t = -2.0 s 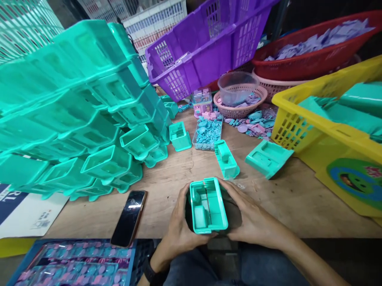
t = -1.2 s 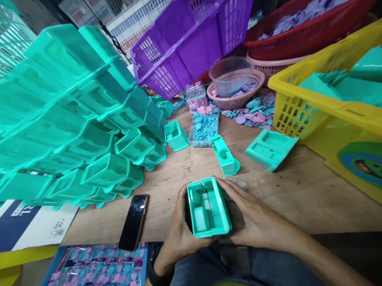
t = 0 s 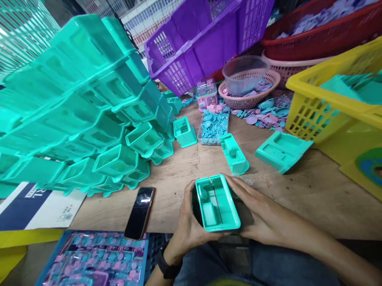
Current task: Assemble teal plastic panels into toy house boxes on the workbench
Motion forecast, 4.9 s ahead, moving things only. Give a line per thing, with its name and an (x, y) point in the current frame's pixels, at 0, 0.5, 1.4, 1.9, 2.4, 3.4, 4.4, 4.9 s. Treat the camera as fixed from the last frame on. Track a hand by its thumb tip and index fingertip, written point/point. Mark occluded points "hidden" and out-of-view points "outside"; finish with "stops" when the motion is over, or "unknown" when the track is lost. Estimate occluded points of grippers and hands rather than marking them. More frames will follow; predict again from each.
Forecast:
teal toy house box: (217, 203) (218, 203) (217, 206) (213, 208) (211, 210) (215, 214) stops
left hand: (230, 234)/(197, 181) (229, 235)/(198, 182) (239, 256)/(196, 180) (243, 254)/(197, 185) (240, 259)/(196, 187) (224, 252)/(196, 175) (222, 249)/(198, 179) (231, 282)/(194, 178)
right hand: (231, 226)/(224, 176) (228, 227)/(225, 176) (226, 226)/(223, 182) (226, 222)/(225, 182) (225, 230)/(226, 186) (231, 228)/(228, 187) stops

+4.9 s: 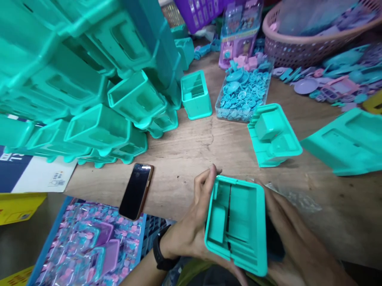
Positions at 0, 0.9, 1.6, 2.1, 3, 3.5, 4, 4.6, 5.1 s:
teal toy house box: (237, 224) (229, 211) (242, 221) (244, 225) (247, 222) (258, 285) (269, 265) (242, 239) (247, 233)
left hand: outside/(211, 169) (270, 271)/(215, 190) (247, 267)/(224, 200) (248, 251)/(220, 204) (251, 249)/(222, 206) outside/(206, 229) outside/(219, 221) (264, 243)/(234, 195) (264, 248)/(240, 201)
right hand: (247, 239)/(261, 190) (257, 233)/(262, 190) (289, 171)/(236, 168) (278, 183)/(238, 187) (284, 182)/(245, 190) unknown

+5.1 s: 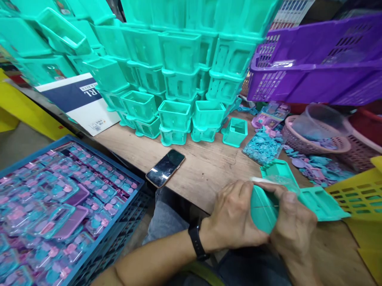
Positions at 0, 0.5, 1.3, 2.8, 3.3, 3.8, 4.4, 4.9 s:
teal toy house box: (263, 210) (260, 199) (267, 227) (232, 206) (231, 203) (240, 207) (242, 215) (237, 194)
left hand: (268, 222)/(261, 195) (263, 227)/(237, 181) (252, 251)/(246, 197) (233, 222)/(224, 192) (225, 214)/(223, 195) (234, 230)/(225, 194) (240, 240)/(228, 203) unknown
right hand: (286, 194)/(254, 186) (348, 213)/(322, 185) (350, 259)/(270, 194) (243, 215)/(232, 212) unknown

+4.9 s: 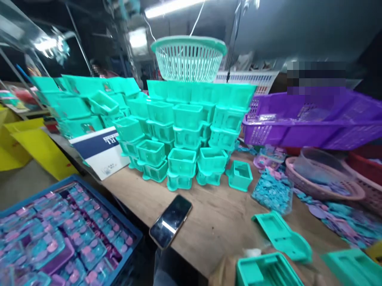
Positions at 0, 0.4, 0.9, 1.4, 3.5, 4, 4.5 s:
teal toy house box: (259, 262) (252, 243) (211, 190) stops
teal panel with round tab: (282, 235) (282, 235) (282, 235) (282, 236) (331, 278) outside (373, 257)

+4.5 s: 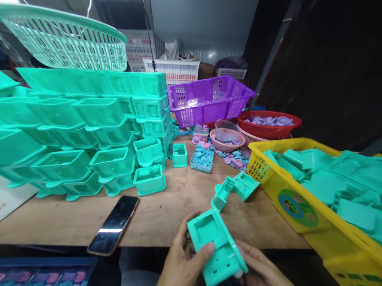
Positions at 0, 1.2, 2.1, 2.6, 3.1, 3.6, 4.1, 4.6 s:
teal wall panel: (245, 185) (258, 201) (240, 201) stops
teal panel with round tab: (216, 246) (199, 217) (217, 191) (209, 196) (191, 199) (189, 200) (182, 197) (176, 203)
teal wall panel: hidden hidden hidden (306, 154) (284, 135) (217, 175) (226, 137) (202, 198)
left hand: (211, 241)/(199, 213) (196, 212)/(185, 194) (218, 184)/(209, 172) (207, 187)/(201, 176) (191, 204)/(183, 181) (177, 203)/(188, 189) (196, 208)/(201, 201) (188, 214)/(168, 186)
right hand: (237, 245)/(224, 250) (263, 185)/(254, 185) (242, 200)/(232, 190) (289, 157)/(294, 162) (282, 133)/(290, 139) (224, 178)/(222, 183) (222, 154)/(222, 155) (200, 223)/(189, 216)

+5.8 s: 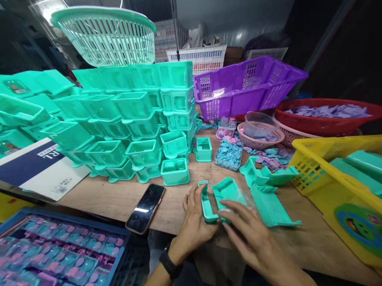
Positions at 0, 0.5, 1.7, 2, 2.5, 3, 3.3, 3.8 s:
teal panel with round tab: (207, 203) (208, 204) (215, 218) (214, 218) (214, 219) (216, 220) (217, 223) (216, 226)
teal wall panel: (228, 195) (222, 198) (234, 219) (232, 220) (231, 221) (233, 222) (235, 225) (233, 229)
left hand: (214, 220)/(205, 186) (217, 223)/(207, 186) (222, 247)/(212, 192) (225, 245)/(210, 192) (225, 243)/(214, 195) (231, 249)/(212, 195) (233, 249)/(215, 195) (228, 247)/(212, 194)
right hand: (229, 221)/(216, 211) (226, 207)/(229, 182) (231, 244)/(230, 193) (232, 242)/(227, 194) (233, 243)/(232, 194) (232, 246)/(236, 195) (235, 243)/(234, 200) (243, 246)/(235, 204)

